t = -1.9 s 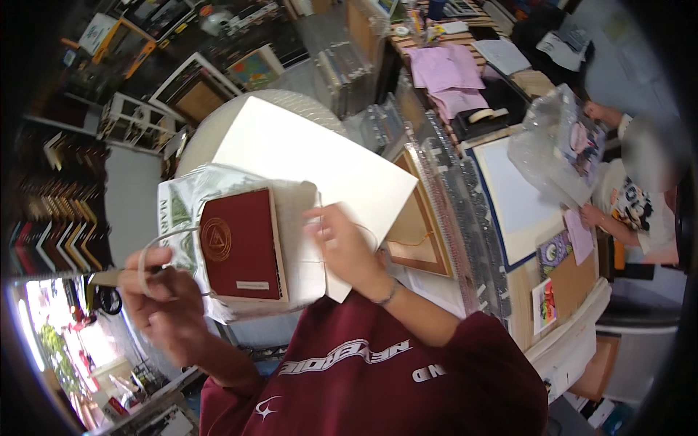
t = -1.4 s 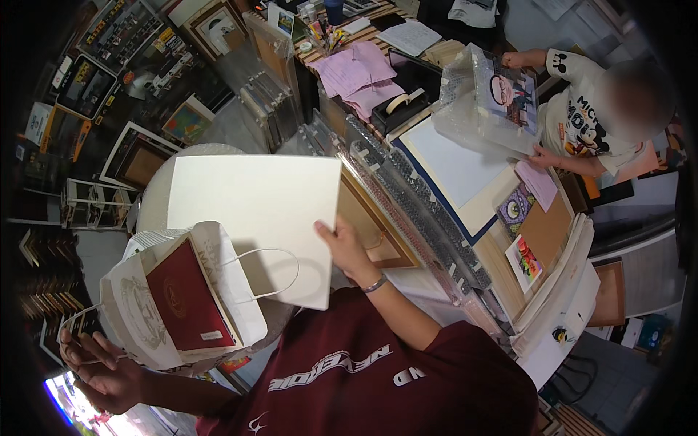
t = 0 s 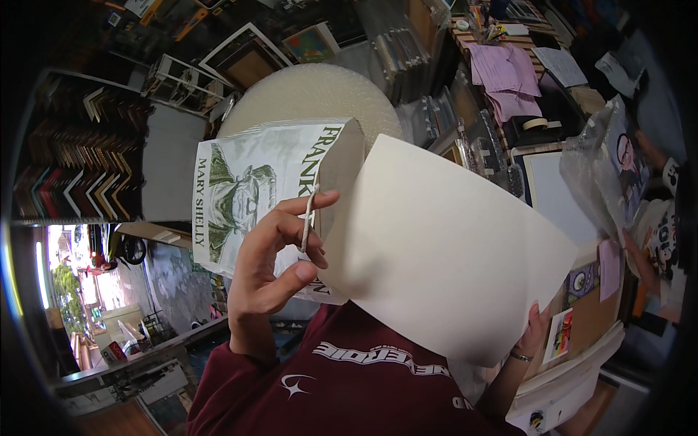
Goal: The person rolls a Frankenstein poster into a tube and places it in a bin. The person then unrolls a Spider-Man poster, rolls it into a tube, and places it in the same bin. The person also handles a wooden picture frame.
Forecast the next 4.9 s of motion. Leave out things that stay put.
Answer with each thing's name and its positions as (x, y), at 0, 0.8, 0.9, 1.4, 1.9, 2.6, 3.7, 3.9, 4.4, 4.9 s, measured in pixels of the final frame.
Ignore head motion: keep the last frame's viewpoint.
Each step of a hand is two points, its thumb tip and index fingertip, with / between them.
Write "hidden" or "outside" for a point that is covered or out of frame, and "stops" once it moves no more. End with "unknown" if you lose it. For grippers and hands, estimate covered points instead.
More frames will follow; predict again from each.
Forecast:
Frankenstein paper bag: (260, 196) (241, 198) (238, 199) (242, 196) (252, 178) (277, 197) (298, 218) stops
cream paper board: (442, 251) (410, 214) (395, 213) (354, 212) (330, 201) (383, 203) (373, 211) stops
left hand: (316, 267)/(313, 244) (322, 279)/(316, 241) (325, 278)/(314, 242) (320, 277)/(311, 245) (299, 266)/(296, 230) (376, 265)/(373, 236) (390, 325)/(405, 313) (430, 375)/(440, 361) outside (471, 411)/(468, 407)
right hand: (536, 305)/(545, 282) (489, 212)/(484, 187) (468, 209)/(463, 185) (379, 193)/(384, 180) (348, 173)/(349, 155) (383, 209)/(386, 212) (395, 333)/(403, 330) (401, 347)/(406, 345) (445, 393)/(447, 392) (441, 420)/(438, 416)

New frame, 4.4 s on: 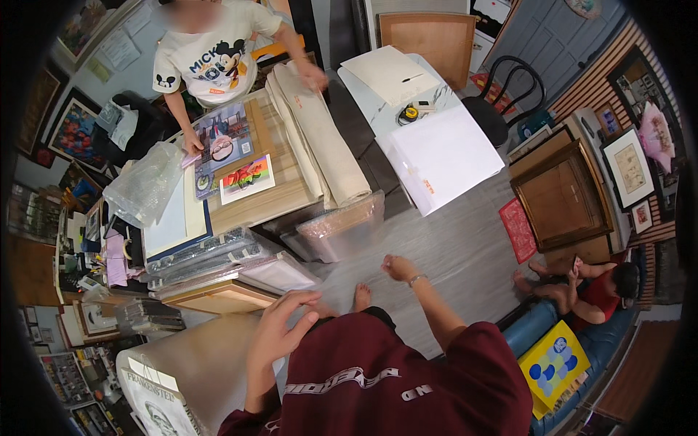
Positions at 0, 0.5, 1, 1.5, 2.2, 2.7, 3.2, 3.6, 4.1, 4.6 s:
Frankenstein paper bag: (158, 412) (158, 412) (158, 412) (158, 412) (158, 412) (158, 412) (158, 412) (158, 412) (158, 429) (145, 432)
cream paper board: (159, 377) (159, 377) (159, 377) (159, 377) (159, 377) (159, 377) (159, 377) (159, 377) (139, 388) (123, 402)
large white envelope: (442, 158) (442, 158) (442, 158) (446, 156) (469, 119) (287, 191) (196, 268) (165, 235) (156, 268) (153, 288)
left hand: (314, 315)/(315, 295) (364, 242)/(366, 245) (407, 211)/(396, 216) (438, 198)/(432, 200) (481, 196)/(480, 185) (331, 304)/(310, 289) (226, 384)/(201, 380) (182, 388)/(171, 388) (174, 402)/(167, 403) (156, 416)/(156, 423)
right hand: (382, 266)/(386, 261) (422, 256)/(422, 258) (462, 201)/(456, 206) (482, 173)/(472, 177) (509, 160)/(498, 157) (384, 177)/(371, 165) (245, 239)/(237, 235) (195, 217)/(193, 200) (177, 244)/(177, 231) (172, 261)/(170, 251)

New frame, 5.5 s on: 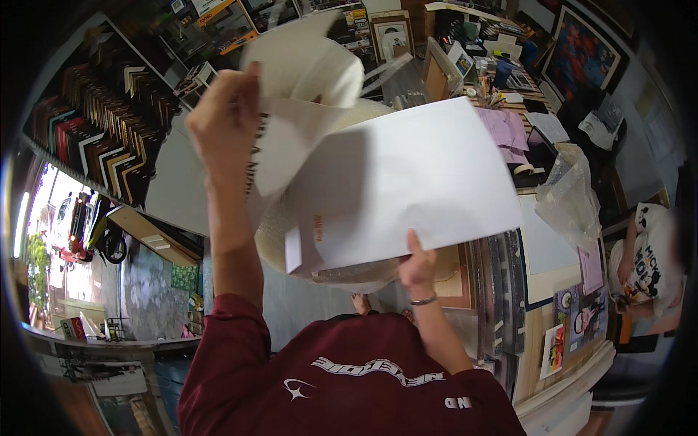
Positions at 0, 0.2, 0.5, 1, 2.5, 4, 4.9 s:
Frankenstein paper bag: (286, 114) (289, 148) (323, 174) (325, 181) (364, 191) stops
cream paper board: (300, 60) (385, 96) (424, 159) (421, 176) (235, 131) hidden hidden
large white envelope: (401, 185) (403, 196) (303, 257) (292, 260) (292, 260) hidden hidden
left hand: (259, 68)/(252, 85) (372, 136)/(369, 138) (422, 212)/(423, 206) (252, 195)/(249, 194) (217, 243)/(226, 244) (310, 85)/(310, 91) (391, 56)/(389, 58)
right hand: (411, 231)/(412, 219) (356, 232)/(355, 230) (349, 244)/(346, 238) (448, 235)/(449, 235) (202, 219)/(199, 212) (335, 49)/(343, 51) (382, 15)/(389, 17)

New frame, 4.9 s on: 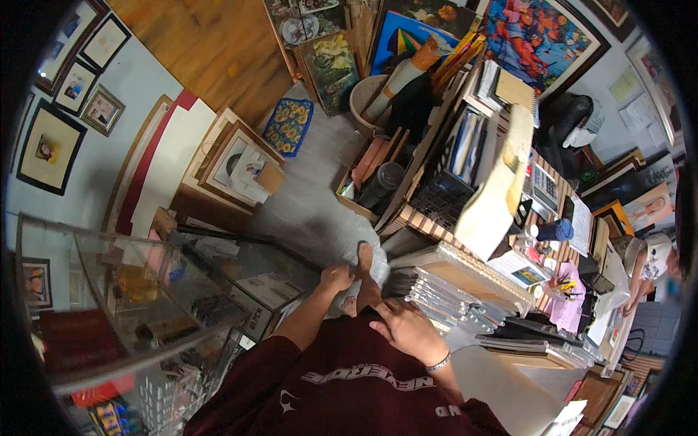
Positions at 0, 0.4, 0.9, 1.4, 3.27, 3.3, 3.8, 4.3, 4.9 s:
corrugated cardboard roll with orange tape: (406, 74) (406, 74) (406, 74) (406, 74) (363, 62) (362, 63) (366, 58) (383, 51) (381, 49)
black cloth: (412, 107) (412, 107) (412, 107) (412, 107) (418, 94) (420, 89) (443, 44) (441, 55) (351, 67)
left hand: (354, 276)/(345, 272) (314, 265)/(309, 269) (292, 264)/(290, 268) (228, 162)/(231, 167) (365, 42)/(371, 36) (362, 42)/(369, 36) (363, 32)/(372, 33) (386, 22)/(386, 25) (343, 63)/(347, 70)
right hand: (372, 325)/(376, 303) (373, 247)/(368, 222) (329, 170)/(327, 157) (279, 87)/(287, 81) (432, 113)/(441, 121) (441, 107)/(450, 114) (466, 34)/(473, 31) (450, 46)/(455, 48) (386, 66)/(376, 65)

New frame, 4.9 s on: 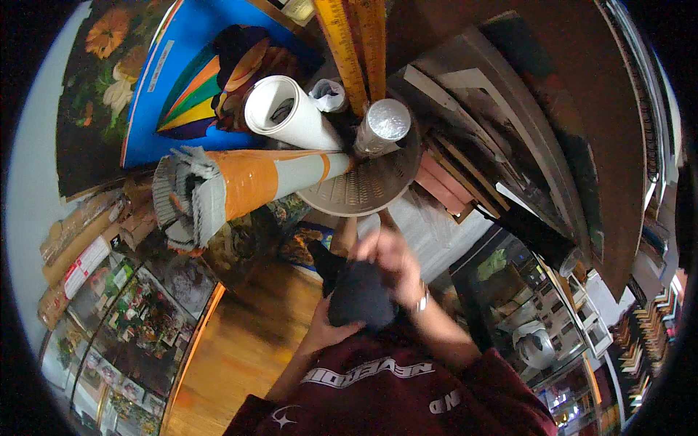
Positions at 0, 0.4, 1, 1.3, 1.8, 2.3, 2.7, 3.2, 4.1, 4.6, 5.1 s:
black cloth: (354, 292) (338, 289) (339, 291) (329, 284) (314, 280) (325, 277) (328, 278) (326, 277) (321, 270) (328, 266) (340, 279)
rolled white poster with rubber band: hidden hidden (392, 178) (411, 205) (390, 227) (444, 258) (463, 253) (414, 279) (384, 250) (410, 252) hidden
left hand: (359, 318)/(353, 290) (334, 308)/(324, 296) (336, 302)/(328, 294) (298, 293)/(303, 282) (284, 290)/(292, 279) (296, 285)/(309, 276) (297, 288)/(305, 278) (297, 283)/(314, 274) (291, 272)/(310, 267) (297, 266)/(315, 262) (313, 273)/(329, 266)
right hand: (383, 252)/(359, 257) (389, 148)/(397, 140) (405, 192)/(411, 188) (463, 228)/(460, 226) (485, 222)/(465, 213) (453, 225)/(431, 231) (442, 235)/(435, 240) (435, 222)/(414, 226) (428, 226)/(413, 233) (450, 195)/(419, 196) (380, 258)/(387, 250)

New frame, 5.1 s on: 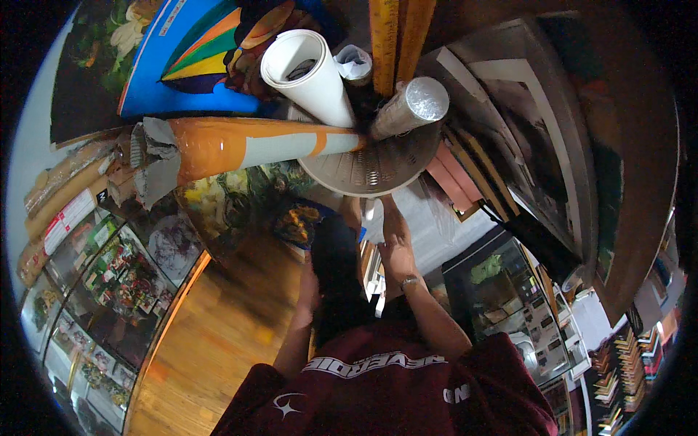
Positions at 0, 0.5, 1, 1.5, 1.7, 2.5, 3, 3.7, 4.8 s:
corrugated cardboard roll with orange tape: (229, 147) (229, 147) (222, 146) (310, 175) (373, 84) (358, 54) stops
black cloth: (335, 262) (325, 258) (429, 201) (463, 211) (450, 216) (388, 228) (354, 242) (360, 301) (366, 257)
left hand: (307, 252)/(325, 247) (289, 258)/(312, 248) (243, 160)/(198, 164) (333, 178)/(302, 151) (401, 116)/(350, 73) (338, 283)/(334, 255) (237, 258)/(226, 247) (379, 260)/(368, 242) (258, 226)/(242, 209)
right hand: (380, 245)/(387, 238) (356, 239)/(357, 217) (428, 239)/(434, 214) (447, 241)/(462, 223) (442, 252)/(457, 225) (503, 252)/(528, 232) (623, 274)/(662, 235) outside (569, 435)/(614, 405)

